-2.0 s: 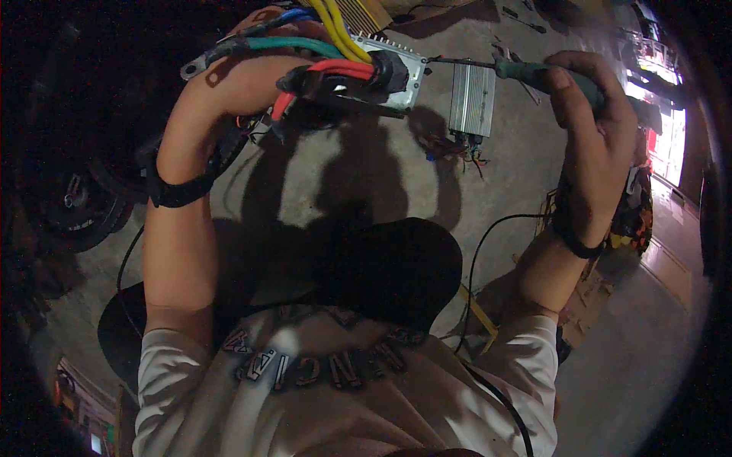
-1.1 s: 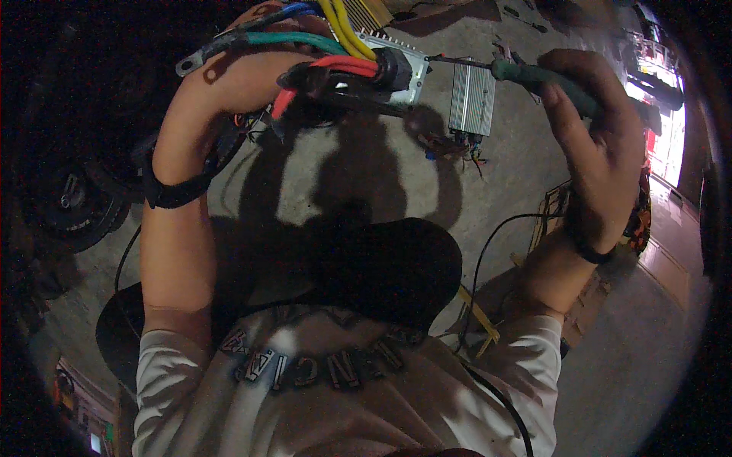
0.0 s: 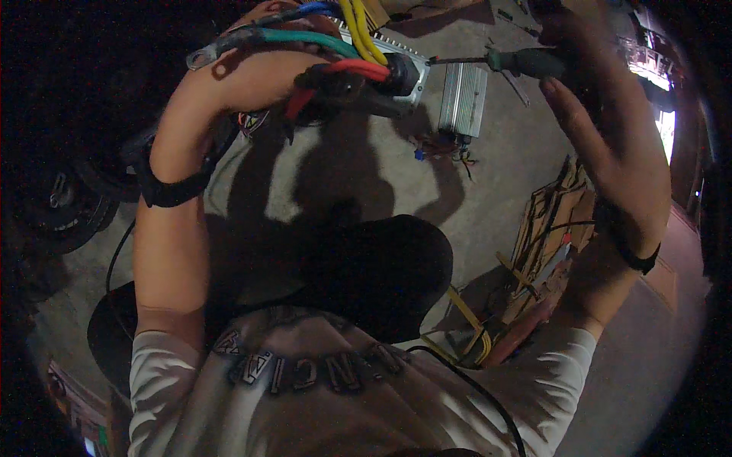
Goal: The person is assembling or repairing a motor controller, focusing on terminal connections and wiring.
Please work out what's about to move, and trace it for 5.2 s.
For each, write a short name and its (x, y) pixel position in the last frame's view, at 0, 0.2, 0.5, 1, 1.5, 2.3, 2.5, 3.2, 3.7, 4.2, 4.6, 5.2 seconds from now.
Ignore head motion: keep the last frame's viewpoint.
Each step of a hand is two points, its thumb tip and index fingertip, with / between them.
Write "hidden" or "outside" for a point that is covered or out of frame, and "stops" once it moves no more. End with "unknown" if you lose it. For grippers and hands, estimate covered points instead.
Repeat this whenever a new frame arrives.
left hand: (265, 81)/(283, 53) (272, 76)/(291, 51) (283, 90)/(306, 66) (287, 90)/(313, 77) (308, 81)/(340, 74) (312, 85)/(343, 77) (306, 88)/(338, 74) (299, 99)/(342, 69) (297, 98)/(345, 57) unknown
right hand: (556, 68)/(547, 28) (559, 89)/(552, 39) (549, 97)/(541, 42) (539, 87)/(550, 54) (546, 81)/(545, 31) (530, 75)/(533, 62) (530, 112)/(538, 73) (537, 99)/(546, 64) (528, 94)/(547, 57) (532, 103)/(548, 66) (530, 81)/(539, 60) (525, 89)/(537, 75)

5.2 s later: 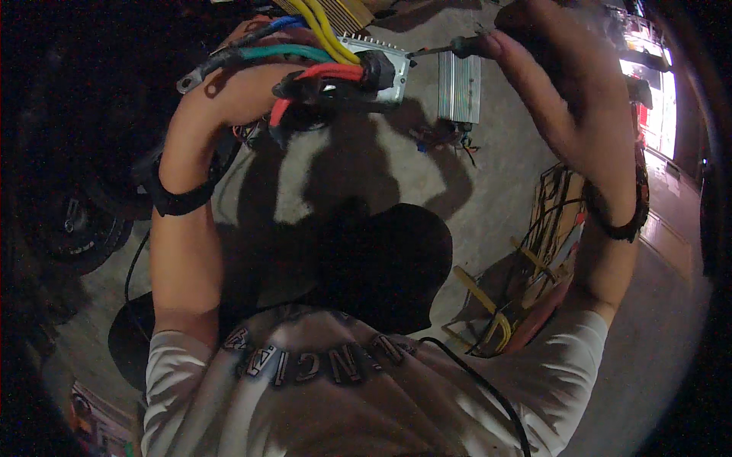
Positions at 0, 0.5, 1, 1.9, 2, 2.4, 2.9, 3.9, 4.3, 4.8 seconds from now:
green-handled screwdriver: (474, 46) (477, 47) (479, 45) (489, 83) (492, 86) (491, 88) (492, 86) (488, 83) (498, 81) (496, 81)
right hand: (498, 66)/(510, 50) (495, 42)/(505, 12) (493, 28)/(501, 9) (510, 75)/(526, 76) (514, 81)/(523, 83) (508, 85)/(518, 87) (515, 84)/(520, 85) (516, 86)/(512, 67) (527, 86)/(525, 67) (526, 84)/(523, 69)

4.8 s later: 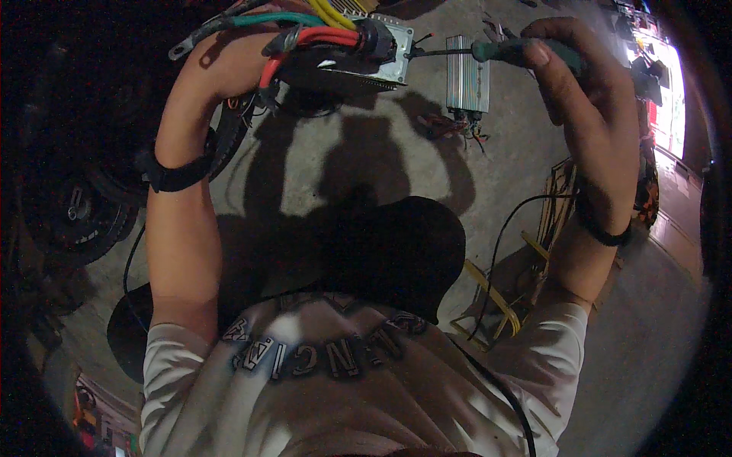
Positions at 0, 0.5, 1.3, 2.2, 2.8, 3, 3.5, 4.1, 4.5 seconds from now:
green-handled screwdriver: (499, 50) (480, 36) (491, 44) (493, 54) (473, 50) (486, 43) (487, 51) (479, 48) (484, 51)
left hand: (244, 58)/(257, 31) (237, 61)/(248, 35) (249, 53)/(260, 28) (253, 44)/(262, 22) (250, 44)/(258, 22) (256, 41)/(263, 21) (256, 35)/(262, 16) stops
right hand: (531, 52)/(527, 40) outside/(520, 26) (524, 44)/(523, 24) (536, 67)/(531, 31) (524, 56)/(522, 35) (527, 46)/(520, 24) (528, 59)/(534, 37) (522, 56)/(523, 29) (524, 59)/(529, 30)

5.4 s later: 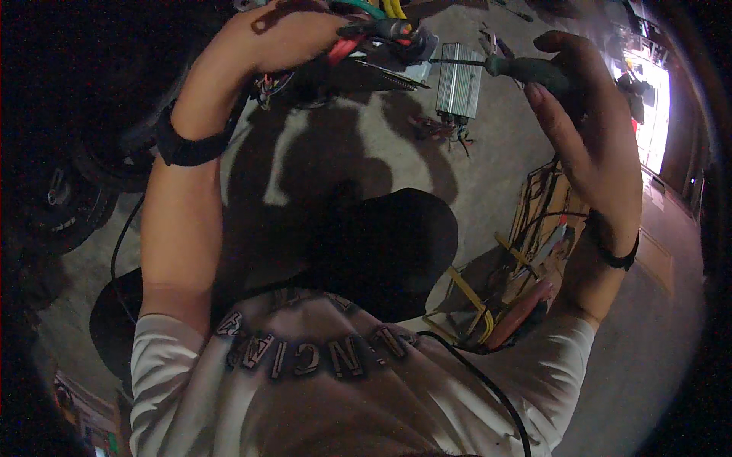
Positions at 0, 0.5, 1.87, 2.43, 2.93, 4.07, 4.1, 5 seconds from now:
green-handled screwdriver: (510, 67) (512, 70) (520, 63) hidden hidden (464, 62) (462, 60) (415, 44)
left hand: (277, 9)/outside (279, 4)/outside outside (306, 9)/outside outside (195, 4)/outside (178, 11)/outside (336, 94)/(349, 49)
right hand: (547, 77)/(549, 59) (561, 91)/(561, 57) (540, 71)/(552, 57) (563, 97)/(541, 85) (567, 96)/(545, 82) (493, 66)/(481, 64) (491, 65)/(478, 63) (452, 51)/(440, 39)

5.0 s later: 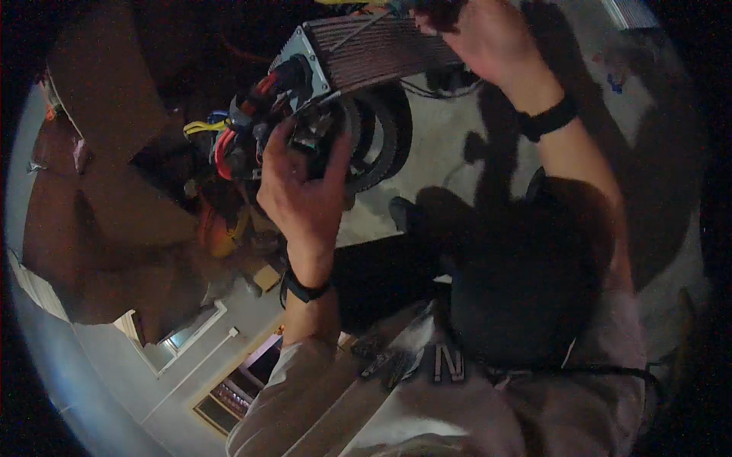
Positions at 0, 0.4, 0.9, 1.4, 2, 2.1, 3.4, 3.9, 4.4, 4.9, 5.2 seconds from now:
green-handled screwdriver: (391, 9) (402, 8) (459, 4) (402, 65) (376, 47) (371, 45) (255, 49) (202, 106) (174, 144) hidden hidden
left hand: (335, 141)/(288, 130) (337, 106)/(293, 88) (344, 103)/(315, 93) (341, 105)/(319, 94) (345, 104)/(328, 89) (342, 106)/(327, 91) (358, 95)/(320, 92) (357, 90)/(319, 97) (347, 91)/(309, 98) (343, 94)/(307, 103) (340, 94)/(307, 101)
right hand: outside outside outside (378, 88)/(364, 55) (374, 83)/(313, 17) (369, 84)/(307, 20) (319, 45)/(275, 21) (102, 48)/(121, 60) (68, 114)/(99, 133) unknown

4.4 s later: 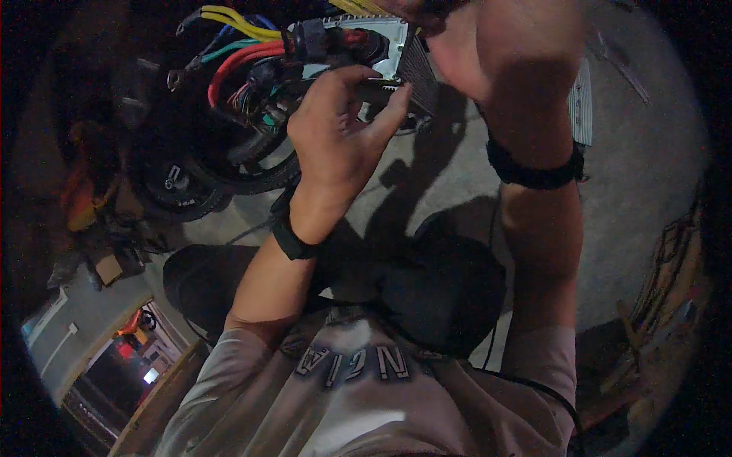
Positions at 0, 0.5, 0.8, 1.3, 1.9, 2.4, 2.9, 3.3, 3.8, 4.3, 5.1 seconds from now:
green-handled screwdriver: (421, 16) hidden hidden hidden (409, 2) outside (447, 0) outside (362, 11) (404, 30) (404, 74)
left hand: (400, 91)/(366, 74) (398, 91)/(362, 77) (397, 89)/(364, 76) (394, 87)/(361, 72) (401, 88)/(368, 73) (398, 91)/(366, 76) (403, 89)/(368, 71) (404, 89)/(369, 71) (400, 88)/(366, 70) (404, 93)/(373, 76) (380, 107)/(349, 79)

